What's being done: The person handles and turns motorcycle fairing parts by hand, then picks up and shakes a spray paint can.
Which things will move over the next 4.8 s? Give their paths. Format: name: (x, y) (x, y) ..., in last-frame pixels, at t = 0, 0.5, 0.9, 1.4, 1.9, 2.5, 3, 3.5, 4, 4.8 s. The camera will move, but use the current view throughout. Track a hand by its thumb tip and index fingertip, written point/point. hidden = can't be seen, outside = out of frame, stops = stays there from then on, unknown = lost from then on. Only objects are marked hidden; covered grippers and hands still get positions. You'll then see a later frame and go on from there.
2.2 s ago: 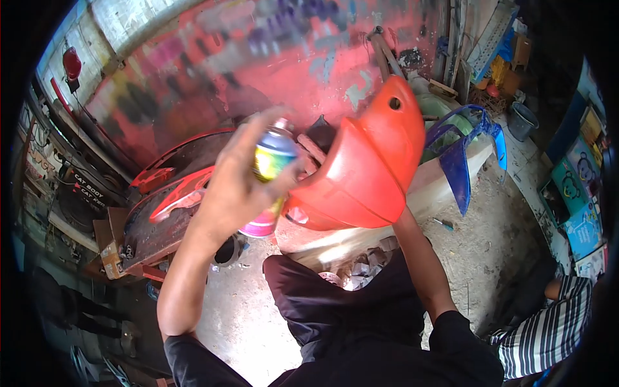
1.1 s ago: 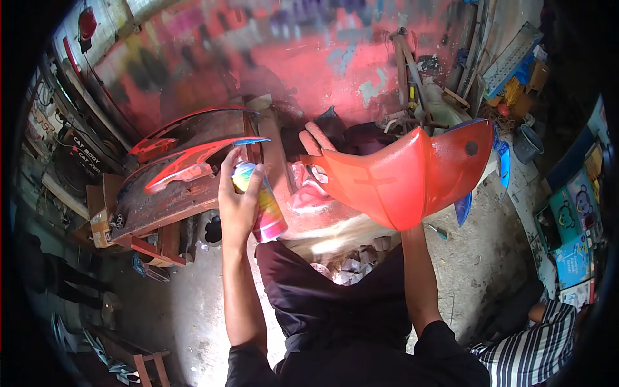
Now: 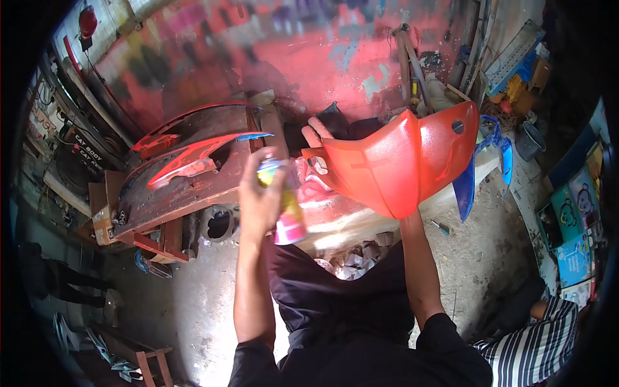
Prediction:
red motorcycle handlebar cowl fairing: (393, 164) (389, 162) (389, 160) (386, 159) (382, 158) (382, 156) (378, 159) (380, 158) (379, 160) (373, 157)
rainbow-colored spray paint can: (282, 200) (289, 199) (276, 193) (289, 199) (273, 199) (276, 232) (279, 248) (299, 269) (298, 270) (292, 258)
left hand: (286, 167)/(275, 152) (290, 162)/(283, 146) (280, 160)/(270, 146) (283, 156)/(283, 144) (278, 169)/(250, 147) (253, 214)/(272, 203) (255, 228)/(276, 218) (281, 245)/(306, 245) (282, 249)/(291, 235) (294, 241)/(271, 218)
right hand: (411, 167)/(393, 155) (408, 167)/(390, 154) (406, 166)/(387, 153) (407, 166)/(386, 152) (407, 168)/(384, 156) (402, 163)/(382, 152) (403, 167)/(384, 156) (421, 171)/(408, 161) (424, 180)/(406, 169) unknown

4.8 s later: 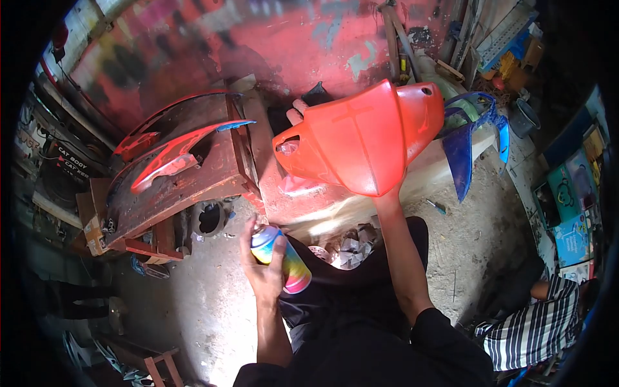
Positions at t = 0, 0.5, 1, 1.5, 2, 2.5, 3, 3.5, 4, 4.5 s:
red motorcycle handlebar cowl fairing: (364, 140) (359, 138) (355, 138) (350, 138) (348, 139) (350, 141) (353, 142) (355, 144) (357, 145) (361, 145)
rainbow-colored spray paint can: (282, 258) (279, 267) (277, 259) (296, 254) (332, 261) (300, 255) (284, 233) (275, 231) (270, 233) (268, 237)
left hand: (283, 240)/(256, 216) (284, 257)/(240, 236) (274, 242)/(246, 229) (307, 239)/(282, 220) (353, 261)/(336, 242) (315, 247)/(287, 227) (296, 219)/(260, 194) (291, 221)/(246, 192) (280, 218)/(239, 188) (272, 218)/(234, 196)

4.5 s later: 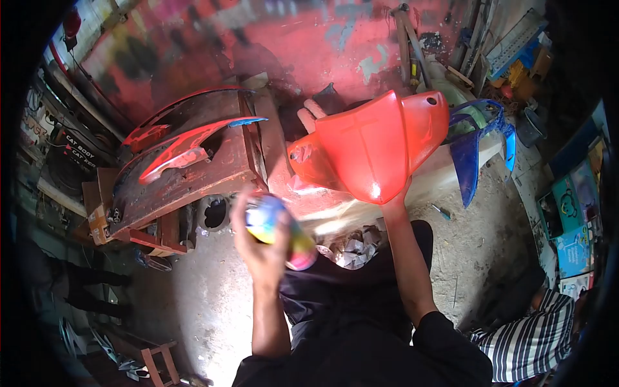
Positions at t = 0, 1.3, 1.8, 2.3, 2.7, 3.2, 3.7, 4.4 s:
rainbow-colored spray paint can: (280, 230) (278, 227) (283, 243) (257, 219) (267, 224) (278, 229) (310, 236) (279, 227)
left hand: (284, 212)/(248, 189) (281, 205)/(259, 185) (286, 228)/(260, 210) (248, 186)/(214, 174) (262, 196)/(225, 182) (277, 208)/(231, 188) (321, 225)/(281, 191) (275, 205)/(232, 185)

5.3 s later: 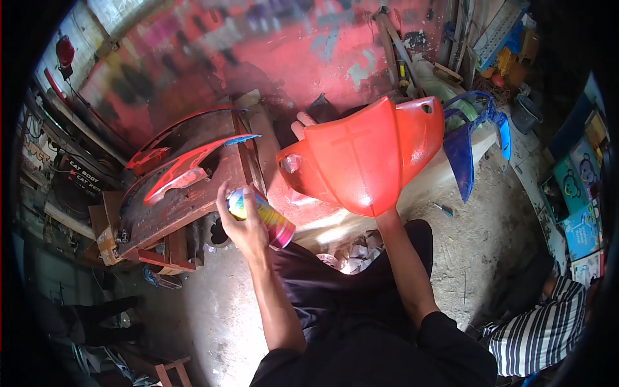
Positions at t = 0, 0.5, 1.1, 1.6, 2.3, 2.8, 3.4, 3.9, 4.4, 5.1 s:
red motorcycle handlebar cowl fairing: (364, 156) (362, 157) (363, 156) (361, 154) (357, 156) (354, 156) stops
rainbow-colored spray paint can: (260, 216) (257, 210) (263, 220) (295, 226) (295, 225) (325, 237) (335, 230) (329, 250) (314, 245) (324, 253)
left hand: (248, 189)/(227, 182) (244, 181)/(220, 174) (257, 192)/(221, 177) (306, 215)/(276, 193) (295, 204)/(263, 184) (343, 233)/(318, 202) (350, 223)/(318, 195) (341, 247)/(312, 218) (327, 233)/(292, 209) (338, 251)/(302, 213)

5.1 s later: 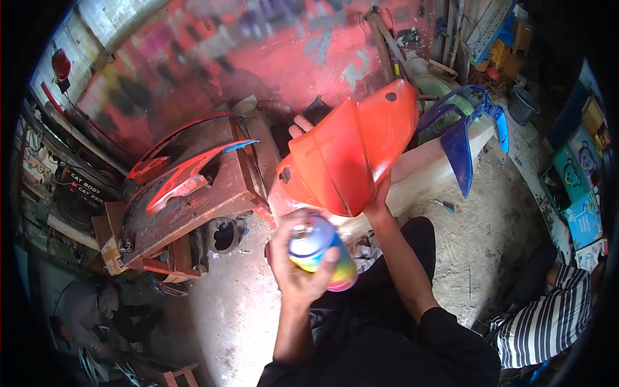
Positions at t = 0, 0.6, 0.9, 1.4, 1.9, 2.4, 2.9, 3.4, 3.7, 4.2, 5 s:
red motorcycle handlebar cowl fairing: (346, 155) (357, 142) (379, 116) (368, 141) (379, 129) (373, 124) (370, 118) (368, 120) (359, 124) (355, 124) (341, 129)
rainbow-colored spray paint can: (322, 253) (311, 264) (293, 269) (293, 271) (286, 271) (224, 155) (279, 128) (307, 165) (244, 85) (240, 86) (263, 96)
left hand: (336, 250)/(300, 215) (315, 260)/(284, 231) (288, 257)/(258, 231) (288, 255)/(263, 232) (279, 255)/(255, 233) (233, 114)/(199, 81) (311, 108)/(292, 40) (330, 168)/(348, 109) (279, 51)/(259, 13) (276, 43)/(263, 7) (303, 69)/(294, 34)
right hand: (384, 160)/(366, 151) (404, 155)/(384, 142) (407, 145)/(390, 132) (402, 140)/(374, 129) (390, 135)/(376, 136) (393, 122)/(379, 113) (382, 117)/(357, 111) (377, 115)/(350, 116) (384, 117)/(361, 112) (374, 109)/(342, 108) (363, 116)/(338, 114)

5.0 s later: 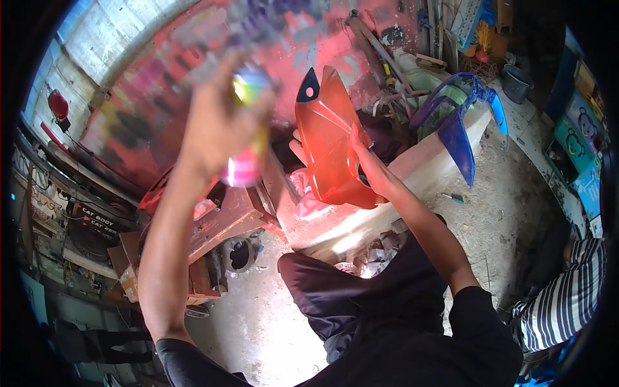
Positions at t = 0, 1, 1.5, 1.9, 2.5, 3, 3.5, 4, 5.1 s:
red motorcycle handlebar cowl fairing: (332, 141) (344, 126) (353, 117) (358, 123) (358, 149) (357, 169) (365, 168) (379, 152) (386, 138)
rainbow-colored spray paint can: (246, 126) (243, 145) (258, 168) (294, 171) (303, 196) (285, 262) (279, 276) (299, 267) (316, 248)
left hand: (277, 95)/(265, 63) (268, 106)/(246, 64) (281, 153)/(265, 111) (308, 170)/(303, 132) (318, 204)/(319, 171) (265, 244)/(249, 230) (257, 258)/(244, 239) (272, 247)/(300, 239) (302, 226)/(297, 206)
right hand: (350, 125)/(328, 126) (373, 104)/(342, 107) (393, 87)/(357, 84) (404, 88)/(363, 83) unknown

